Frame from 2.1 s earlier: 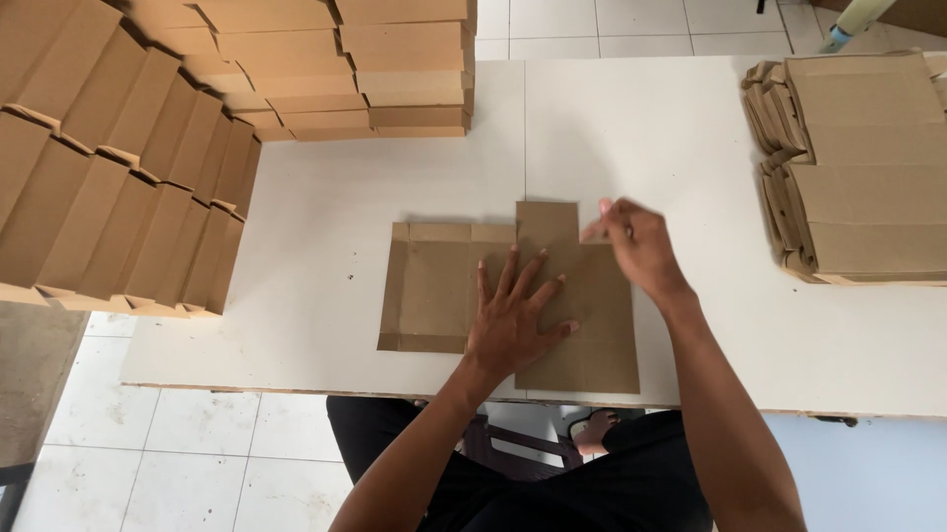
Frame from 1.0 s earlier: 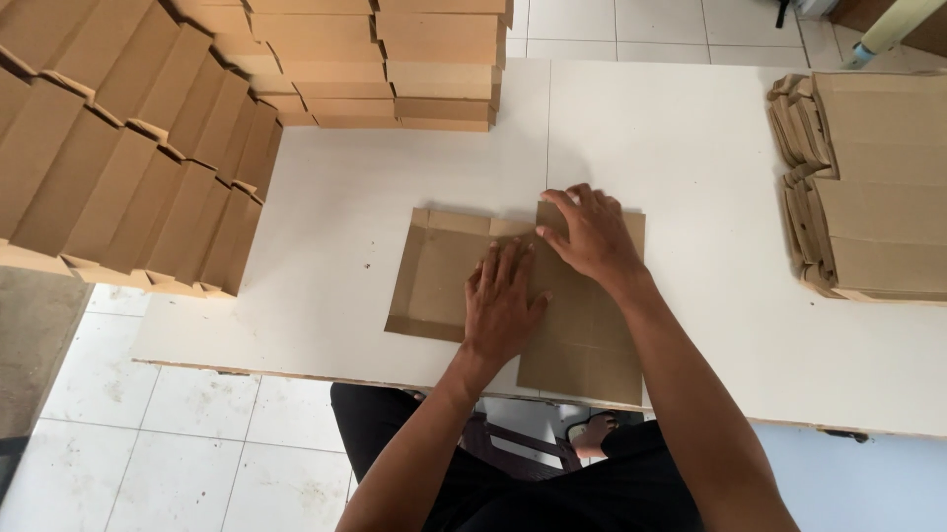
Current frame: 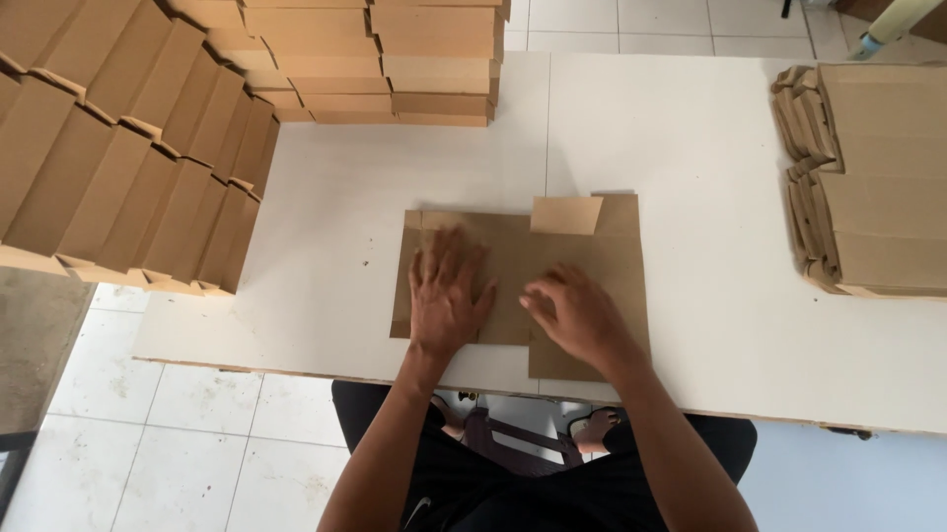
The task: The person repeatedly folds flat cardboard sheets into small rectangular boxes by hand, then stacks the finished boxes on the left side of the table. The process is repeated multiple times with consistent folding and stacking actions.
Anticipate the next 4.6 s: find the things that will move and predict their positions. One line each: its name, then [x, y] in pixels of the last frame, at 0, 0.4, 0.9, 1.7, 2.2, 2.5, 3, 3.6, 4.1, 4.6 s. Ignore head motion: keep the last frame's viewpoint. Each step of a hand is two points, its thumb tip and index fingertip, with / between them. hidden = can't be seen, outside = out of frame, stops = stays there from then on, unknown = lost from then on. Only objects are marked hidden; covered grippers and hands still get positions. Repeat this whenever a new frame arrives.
brown cardboard box blank: [525, 284] [523, 288] [522, 288] [524, 291] [523, 288] [515, 290] [551, 307] [552, 296] [533, 303] [547, 299]
left hand: [495, 283]/[489, 246] [486, 287]/[468, 240] [473, 282]/[449, 250] [456, 297]/[421, 282] [451, 295]/[415, 290] [442, 300]/[401, 264] [488, 293]/[481, 268] [579, 355]/[573, 315] [561, 340]/[558, 296] [553, 342]/[548, 296]
right hand: [532, 294]/[536, 286] [500, 243]/[505, 220] [490, 262]/[489, 237] [430, 239]/[419, 211] [424, 252]/[413, 235] [503, 280]/[494, 249] [580, 319]/[578, 283] [633, 319]/[692, 291] [609, 302]/[590, 292] [659, 324]/[674, 275]

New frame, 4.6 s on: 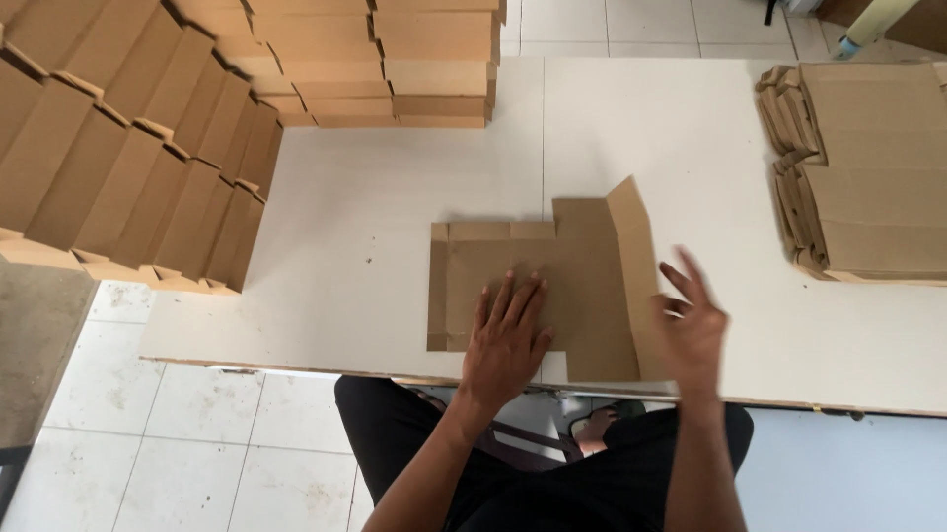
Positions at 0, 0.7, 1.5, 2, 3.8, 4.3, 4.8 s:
brown cardboard box blank: [545, 287] [497, 279] [529, 283] [541, 282] [607, 278] [598, 270] [600, 267]
left hand: [551, 328]/[545, 284] [493, 340]/[498, 293] [556, 314]/[565, 273] [437, 305]/[411, 269] [574, 313]/[581, 281] stops
right hand: [652, 307]/[666, 260] [563, 303]/[544, 255] [664, 333]/[665, 321] [549, 334]/[531, 301] unknown

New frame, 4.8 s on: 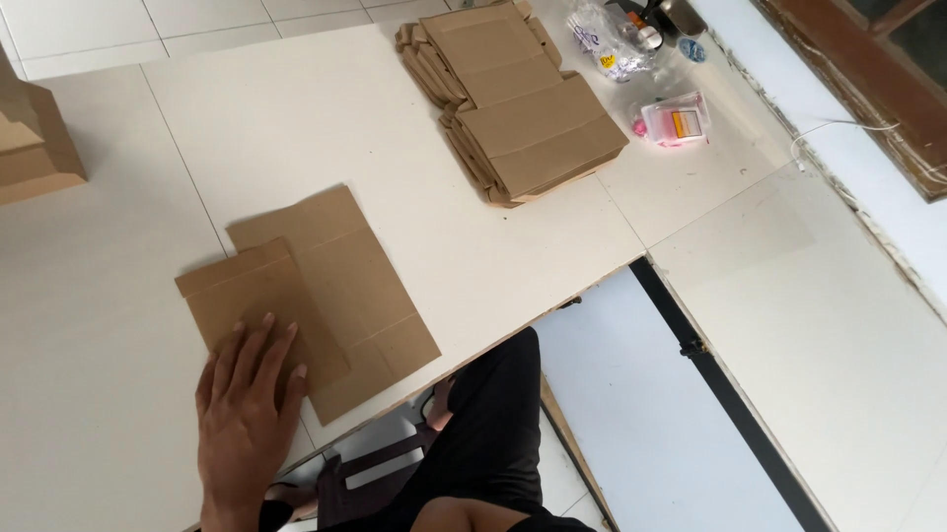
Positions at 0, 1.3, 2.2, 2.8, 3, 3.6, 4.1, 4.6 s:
brown cardboard box blank: [308, 307] [268, 324] [288, 313] [276, 325] [290, 322] [274, 339] [267, 307] [275, 303]
left hand: [299, 370]/[292, 330] [125, 482]/[124, 445] [265, 408]/[190, 378] [251, 482]/[168, 492] [232, 525]/[246, 524] [215, 478]/[155, 432] [182, 359]/[171, 349] [198, 361]/[194, 331]

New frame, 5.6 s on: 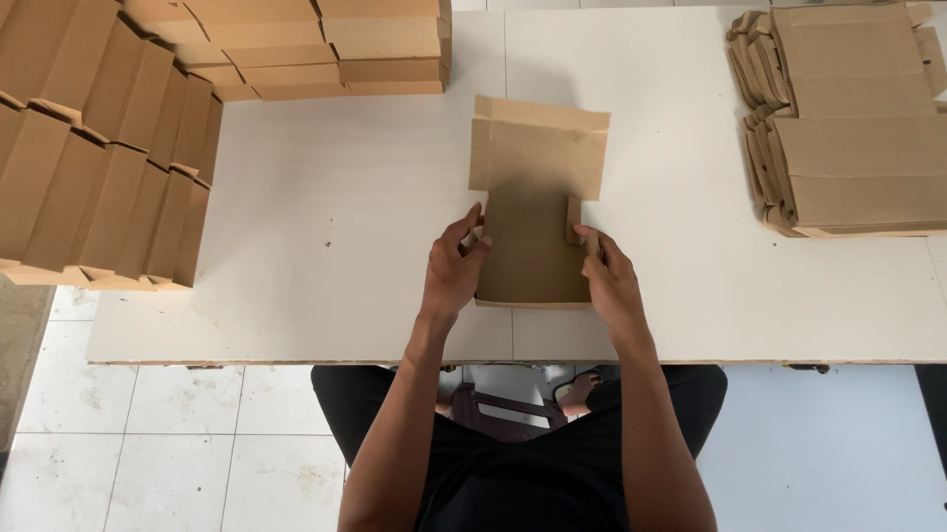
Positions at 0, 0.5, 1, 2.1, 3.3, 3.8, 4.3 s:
brown cardboard box blank: [537, 214] [544, 262] [528, 270] [526, 248] [442, 264] outside outside
left hand: [486, 241]/[479, 209] [489, 258]/[491, 205] [487, 303]/[452, 224] [529, 293]/[501, 229] [401, 337]/[402, 288] outside outside
right hand: [587, 271]/[581, 228] [598, 261]/[614, 216] [565, 281]/[582, 242] [550, 312]/[576, 251] [604, 304]/[600, 224] [597, 293]/[585, 249] [606, 286]/[589, 251]

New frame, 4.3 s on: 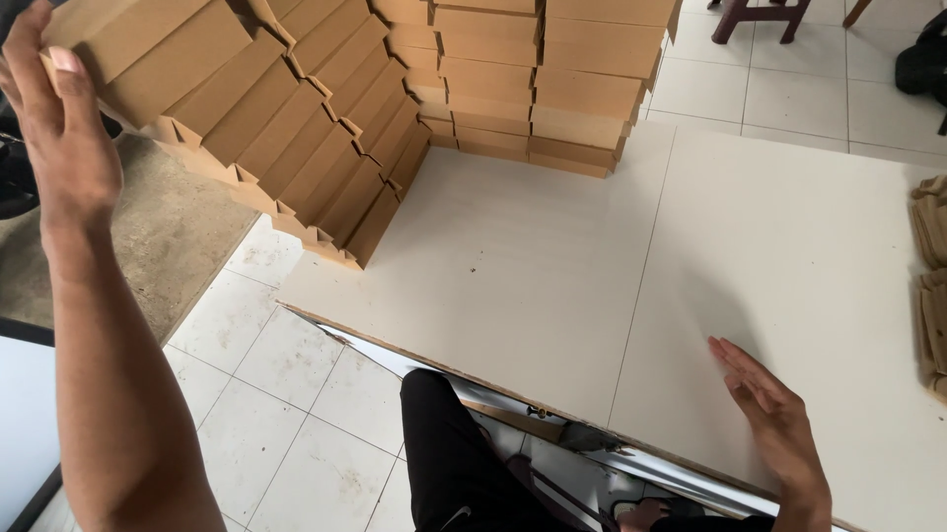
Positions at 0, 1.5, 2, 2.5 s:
right hand: [731, 378]/[719, 343] [760, 376]/[756, 348] outside outside

